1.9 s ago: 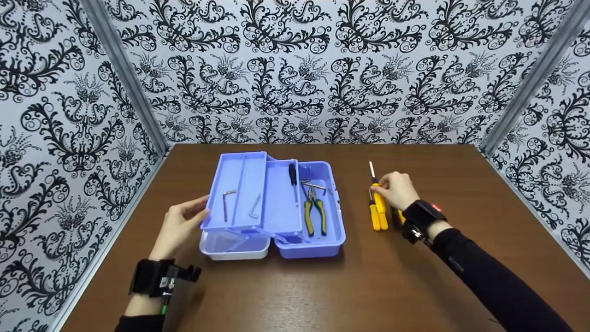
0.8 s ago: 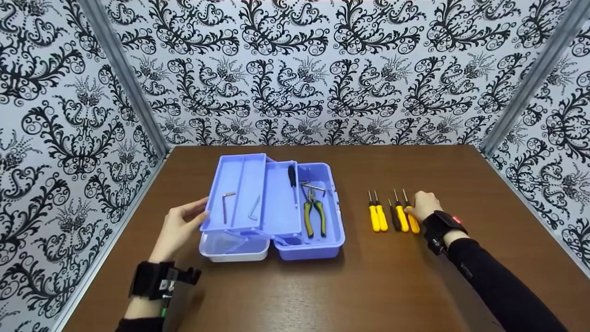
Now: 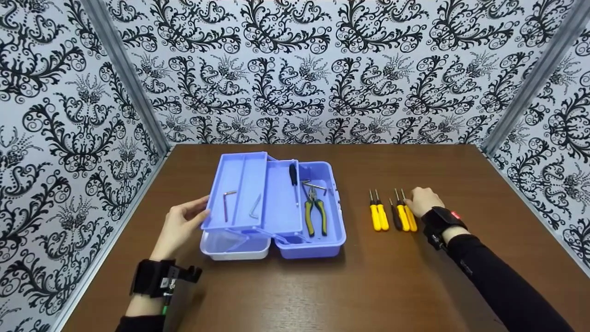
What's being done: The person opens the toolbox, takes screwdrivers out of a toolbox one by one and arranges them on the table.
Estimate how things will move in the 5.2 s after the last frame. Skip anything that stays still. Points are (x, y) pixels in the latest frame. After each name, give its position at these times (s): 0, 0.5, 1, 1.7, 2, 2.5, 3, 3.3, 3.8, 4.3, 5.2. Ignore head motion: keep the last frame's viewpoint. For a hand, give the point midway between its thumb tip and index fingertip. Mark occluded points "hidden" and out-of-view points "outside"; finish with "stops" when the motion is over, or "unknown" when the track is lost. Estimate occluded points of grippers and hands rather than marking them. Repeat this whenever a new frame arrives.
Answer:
black-handled screwdriver: (294, 182) (294, 182) (294, 182) (294, 182) (294, 182) (294, 182) (294, 182) (294, 180) (290, 180) (285, 187) (282, 198)
right hand: (410, 202) (401, 189) (384, 181) (342, 176) (323, 175) (297, 170) (290, 178) (288, 179) (291, 185) (287, 190) (284, 195)

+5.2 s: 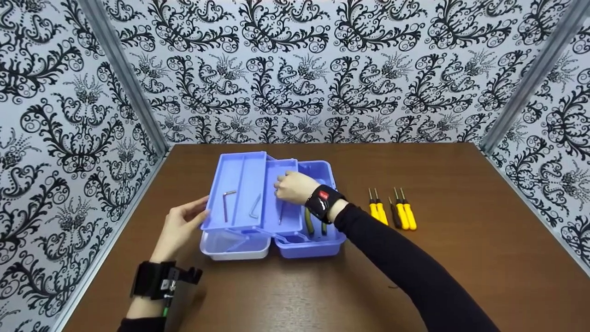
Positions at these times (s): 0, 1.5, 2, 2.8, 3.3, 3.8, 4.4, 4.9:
black-handled screwdriver: (281, 197) (338, 178) (361, 183) (400, 192) (420, 204) (416, 210) (415, 210) hidden
right hand: (283, 194) (342, 186) (363, 190) (402, 201) (422, 211) (419, 213) (419, 212) (402, 191)

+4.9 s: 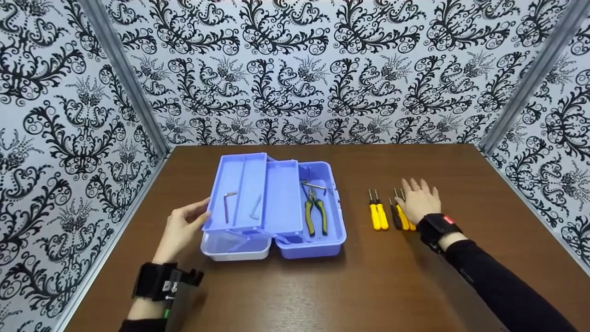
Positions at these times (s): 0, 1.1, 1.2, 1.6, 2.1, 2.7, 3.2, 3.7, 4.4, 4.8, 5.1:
purple toolbox with white lid and pink handle: (277, 208) (277, 208) (277, 208) (277, 208) (276, 209) (277, 205) (279, 202) (289, 199) (299, 198) stops
left hand: (212, 208) (212, 208) (212, 207) (208, 222) (212, 237) (208, 215) (212, 201) (242, 203) (272, 199) (285, 200) (302, 201)
right hand: (402, 192) (349, 204) (348, 205) (344, 205) (346, 203) (344, 201) (340, 204) (339, 203) (344, 201) (353, 194) (362, 196)

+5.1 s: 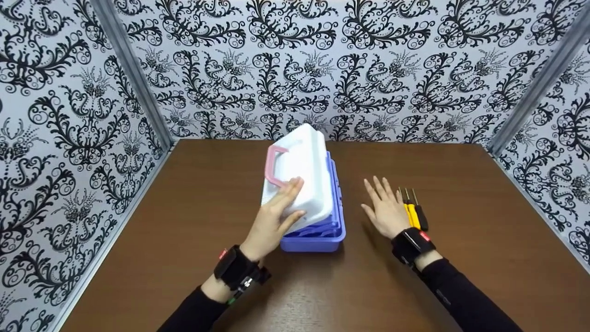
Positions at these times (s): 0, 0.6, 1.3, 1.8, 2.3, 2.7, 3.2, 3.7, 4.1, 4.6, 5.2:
left hand: (305, 198) (334, 217) (325, 212) (311, 206) (318, 206) (322, 207) unknown
right hand: (365, 194) (365, 198) (350, 203) (342, 203) (342, 204) (350, 205) (354, 196) (352, 184) (348, 185) (345, 186) (343, 188)

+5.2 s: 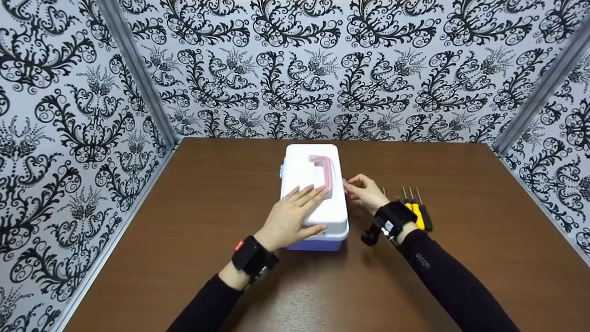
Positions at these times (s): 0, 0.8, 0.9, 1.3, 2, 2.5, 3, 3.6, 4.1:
purple toolbox with white lid and pink handle: (314, 196) (314, 196) (314, 196) (314, 196) (314, 196) (308, 198) (288, 196) (266, 182) (251, 167)
right hand: (347, 188) (345, 191) (345, 191) (345, 190) (344, 191) (351, 189) (361, 192) (371, 198) unknown

